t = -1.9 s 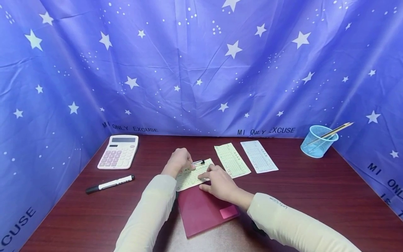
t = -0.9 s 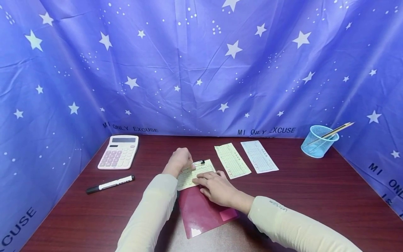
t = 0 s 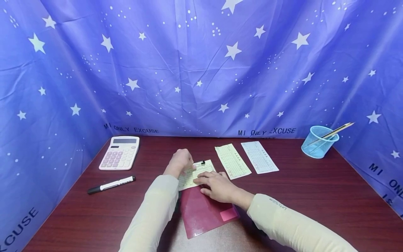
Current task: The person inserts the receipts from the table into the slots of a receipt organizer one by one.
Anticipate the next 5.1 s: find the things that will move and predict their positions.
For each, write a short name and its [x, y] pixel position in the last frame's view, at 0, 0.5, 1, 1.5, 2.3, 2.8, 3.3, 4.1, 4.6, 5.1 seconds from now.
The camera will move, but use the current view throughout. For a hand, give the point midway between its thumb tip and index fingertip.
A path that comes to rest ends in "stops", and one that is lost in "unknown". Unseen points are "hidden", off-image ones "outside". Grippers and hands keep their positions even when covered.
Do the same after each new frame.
right hand: [200, 187] [200, 187] [200, 187] [200, 187] [200, 187] [200, 187] [201, 186] [237, 162] [247, 169] [245, 172]

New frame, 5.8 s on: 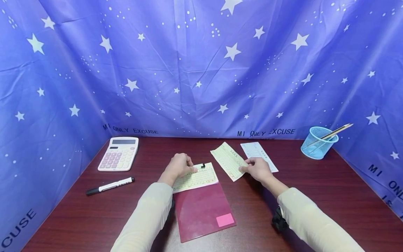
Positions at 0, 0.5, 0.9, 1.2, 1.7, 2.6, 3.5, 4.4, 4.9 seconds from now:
yellow receipt: [230, 161] [230, 154] [221, 175] [206, 185] [201, 186] [199, 187] [196, 186] [193, 182] [193, 180]
right hand: [245, 168] [250, 153] [242, 166] [222, 174] [217, 178] [217, 179] [211, 180] [210, 177] [210, 174]

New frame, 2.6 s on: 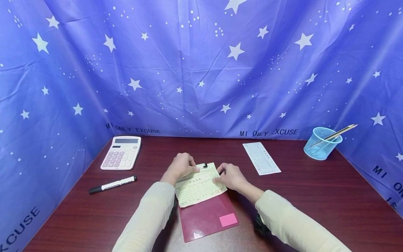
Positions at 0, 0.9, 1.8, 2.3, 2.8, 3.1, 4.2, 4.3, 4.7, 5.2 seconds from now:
yellow receipt: [201, 187] [198, 186] [195, 181] [195, 180] [195, 179] [194, 179] [198, 178] stops
right hand: [219, 179] [213, 180] [212, 176] [212, 174] [212, 176] [211, 176] [218, 173] [220, 172] [239, 162] [272, 161]

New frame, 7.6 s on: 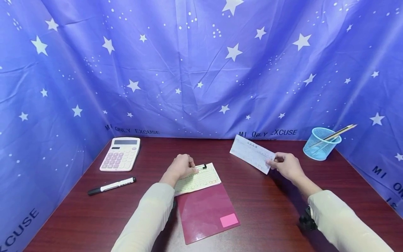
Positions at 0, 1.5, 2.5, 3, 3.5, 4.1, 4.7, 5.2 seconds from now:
white receipt: [253, 154] [201, 187] [195, 189] [194, 185] stops
right hand: [273, 164] [221, 178] [210, 180] [210, 179] [210, 179] [210, 180] [213, 178] [211, 180]

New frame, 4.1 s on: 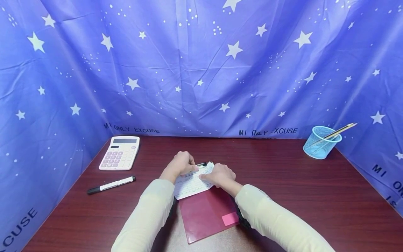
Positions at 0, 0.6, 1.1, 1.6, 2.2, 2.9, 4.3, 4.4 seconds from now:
right hand: [210, 179] [213, 177] [211, 179] [211, 179] [213, 178] [216, 172] stops

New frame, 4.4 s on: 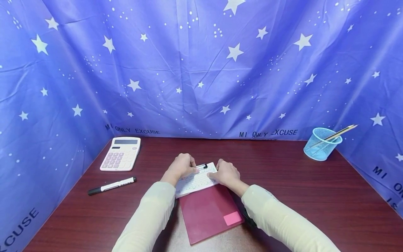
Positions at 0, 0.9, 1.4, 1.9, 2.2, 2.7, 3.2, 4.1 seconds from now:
maroon clipboard: [206, 203] [206, 203] [206, 204] [205, 203] [206, 202] [206, 199] [216, 192] [220, 184]
white receipt: [196, 181] [198, 181] [197, 181] [198, 180] [207, 178] stops
left hand: [199, 172] [200, 172] [199, 172] [197, 174] [189, 182] [189, 182] [202, 176] [206, 168]
right hand: [216, 174] [216, 173] [217, 174] [216, 177] [216, 184] [219, 191] [231, 187] [234, 180]

